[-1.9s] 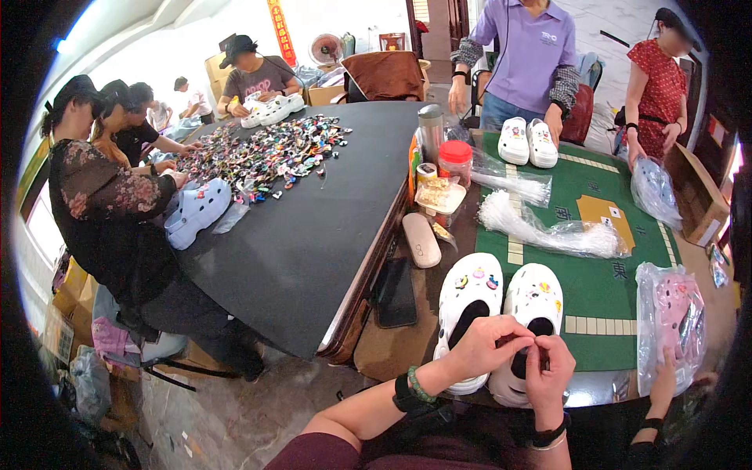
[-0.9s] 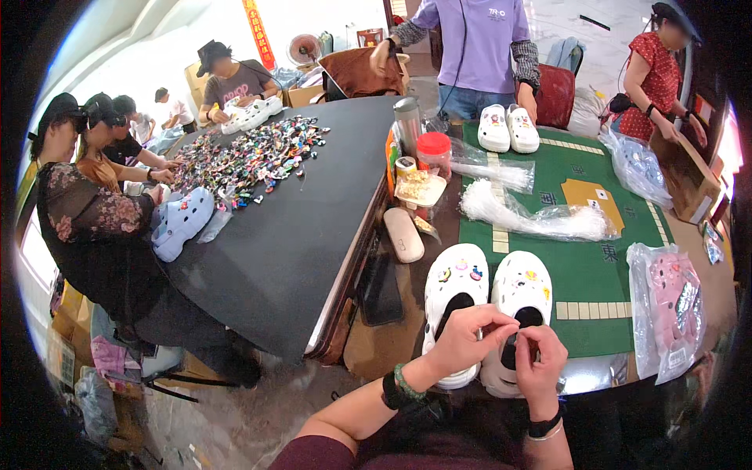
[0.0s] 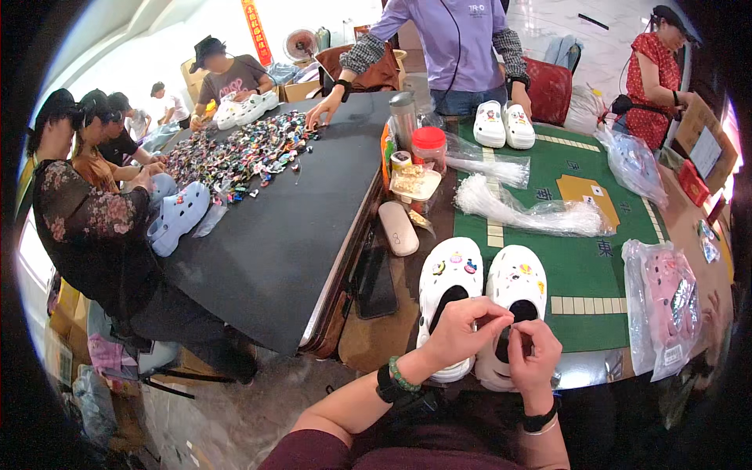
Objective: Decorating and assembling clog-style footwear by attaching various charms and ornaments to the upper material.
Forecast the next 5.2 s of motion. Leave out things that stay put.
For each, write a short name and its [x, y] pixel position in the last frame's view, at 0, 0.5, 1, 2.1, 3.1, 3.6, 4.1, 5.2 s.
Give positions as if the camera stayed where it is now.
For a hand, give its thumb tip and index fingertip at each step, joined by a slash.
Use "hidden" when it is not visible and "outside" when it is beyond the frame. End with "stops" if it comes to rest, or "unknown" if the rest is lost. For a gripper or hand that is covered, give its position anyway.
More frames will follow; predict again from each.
white clog with charms: [450, 287] [450, 287] [450, 287] [450, 287] [450, 287] [450, 287] [449, 296] [595, 273]
white clog with charms: [516, 294] [516, 294] [516, 294] [516, 294] [516, 294] [516, 294] [516, 297] [639, 296]
light blue clog with charms: [161, 192] [161, 192] [161, 192] [161, 192] [161, 192] [161, 192] [161, 192] [402, 228]
light blue clog with charms: [180, 217] [180, 217] [180, 217] [180, 217] [180, 217] [180, 217] [180, 217] [448, 273]
thin clear plastic tie: [512, 325] [517, 329] [495, 323] [488, 321] [484, 320] [490, 321] hidden hidden
left hand: [505, 322]/[508, 317] [510, 330]/[512, 324] [486, 321]/[487, 317] [477, 314]/[478, 315] [469, 315]/[470, 314] [489, 310]/[489, 303] [274, 205]/[248, 201] [398, 260]/[383, 253]
right hand: [513, 332]/[516, 329] [514, 334]/[518, 331] [496, 335]/[502, 325] [490, 333]/[498, 322] [489, 335]/[492, 327] [471, 367]/[491, 330] [458, 380]/[468, 359] [625, 319]/[632, 318]

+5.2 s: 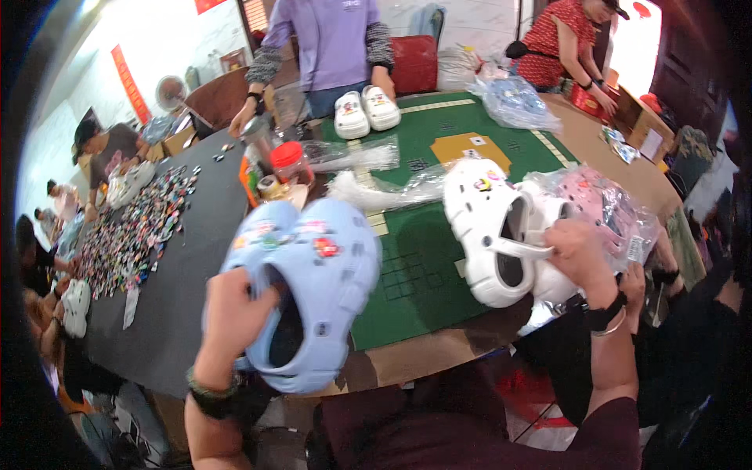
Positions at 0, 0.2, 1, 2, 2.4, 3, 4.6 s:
white clog with charms: [488, 226] [517, 217] [517, 224] stops
white clog with charms: [548, 229] [564, 195] [559, 201] [566, 214] stops
light blue clog with charms: [253, 264] [317, 273] [358, 285] [371, 294] [371, 297] [373, 296] [369, 302]
light blue clog with charms: [317, 288] [384, 296] [414, 304] [434, 277] [434, 277] [434, 277] [452, 284]
left hand: [275, 290]/[261, 288] [355, 291]/[333, 301] [408, 308]/[380, 304] [382, 338]/[387, 313] [398, 394]/[391, 386] [421, 389]/[433, 365] [302, 185]/[304, 190]
right hand: [541, 256]/[549, 253] [564, 222]/[569, 222] [546, 259]/[541, 235] [408, 370]/[396, 351] [401, 356]/[404, 342] [403, 318]/[393, 300] [412, 365]/[418, 354]

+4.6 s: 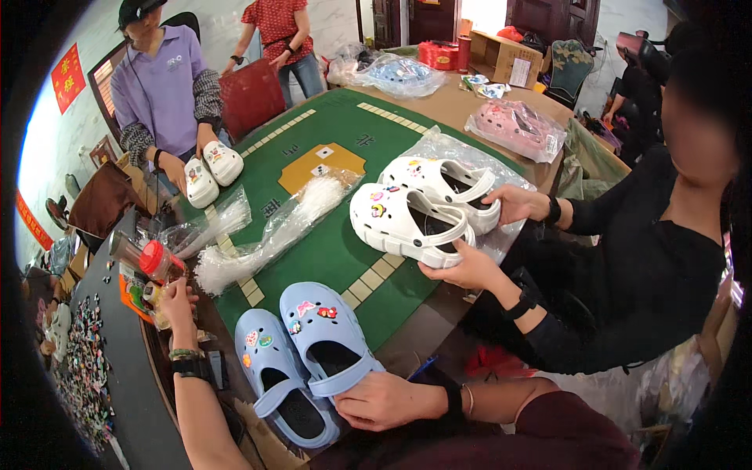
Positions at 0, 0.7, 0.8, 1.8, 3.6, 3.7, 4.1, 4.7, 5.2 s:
thin clear plastic tie: hidden hidden hidden [97, 315] hidden hidden outside hidden hidden
left hand: [181, 278]/[185, 281] [51, 322]/[50, 304] [48, 332]/[46, 312] [58, 327]/[62, 315] unknown
right hand: [347, 418]/[346, 407] [346, 411]/[345, 404] [346, 410]/[344, 403] [352, 401]/[350, 398] outside outside outside outside [509, 350]/[469, 386]

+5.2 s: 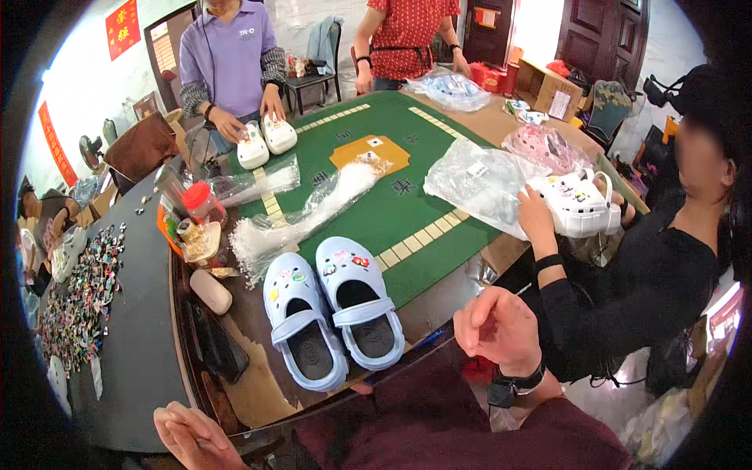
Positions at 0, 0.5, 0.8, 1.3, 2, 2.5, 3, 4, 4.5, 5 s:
light blue clog with charms: [300, 317] [300, 317] [300, 317] [300, 317] [295, 313] [282, 309] stops
light blue clog with charms: [357, 298] [357, 298] [357, 298] [357, 298] [357, 298] [357, 298] [356, 294] [341, 293] stops
thin clear plastic tie: hidden [337, 370] [340, 366] [323, 347] [311, 324] [307, 347] [316, 333] [336, 301] [312, 276] [327, 300]
left hand: [167, 422]/[186, 420] [306, 378]/[315, 370] [331, 374]/[335, 361] [270, 314]/[268, 310] [299, 311]/[303, 313] [287, 274]/[291, 277] [355, 292]/[354, 288] [325, 291]/[328, 285] [299, 280]/[309, 268] [307, 299]/[303, 291]
right hand: [513, 295]/[477, 323] [369, 356]/[360, 362] [337, 396]/[330, 395] [320, 352]/[336, 368] [297, 331]/[304, 344] [374, 356]/[351, 360] [352, 318]/[341, 328] [347, 308]/[341, 296] [333, 290]/[325, 283] [337, 291]/[330, 287]

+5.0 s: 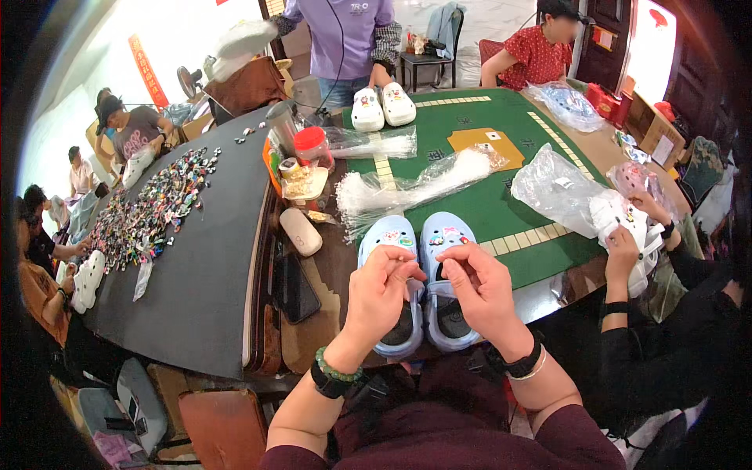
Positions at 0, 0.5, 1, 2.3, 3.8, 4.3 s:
thin clear plastic tie: [431, 270] [429, 271] [427, 271] [423, 270] [418, 288] [415, 292]
left hand: [411, 264]/[409, 255] [417, 275]/[419, 269] [411, 272]/[418, 270] [410, 278]/[414, 271] [408, 292]/[415, 282] [404, 294]/[406, 288]
right hand: [447, 264]/[440, 258] [438, 274]/[437, 262] [435, 277]/[436, 270] [431, 280]/[432, 272] [425, 295]/[422, 288] [422, 301]/[419, 292]

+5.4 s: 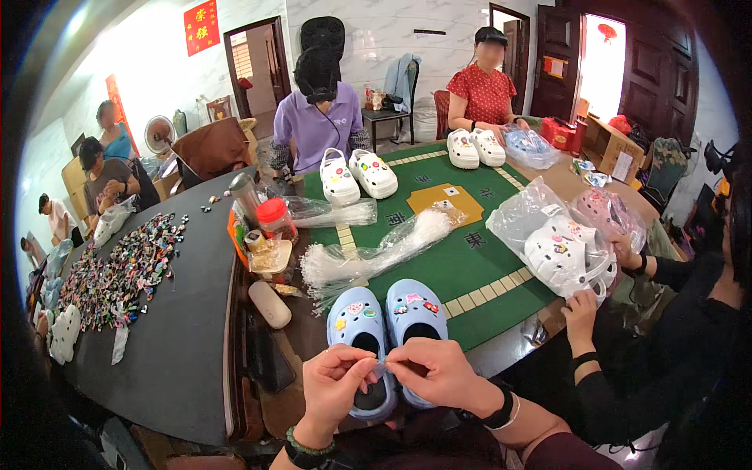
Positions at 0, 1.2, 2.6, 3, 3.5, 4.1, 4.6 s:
thin clear plastic tie: [382, 362] [356, 359] [375, 357] [356, 359] [340, 353] [340, 353] hidden
left hand: [369, 360]/[372, 356] [333, 344]/[334, 341] [361, 364]/[358, 360] [328, 325]/[327, 324] [289, 365]/[288, 351] [375, 403]/[334, 370] [358, 388]/[332, 357]
right hand: [391, 369]/[389, 361] [414, 388]/[418, 365] [409, 298]/[412, 273] [413, 291]/[408, 278] [423, 295]/[416, 276] [418, 304]/[410, 277] [422, 304]/[413, 272]

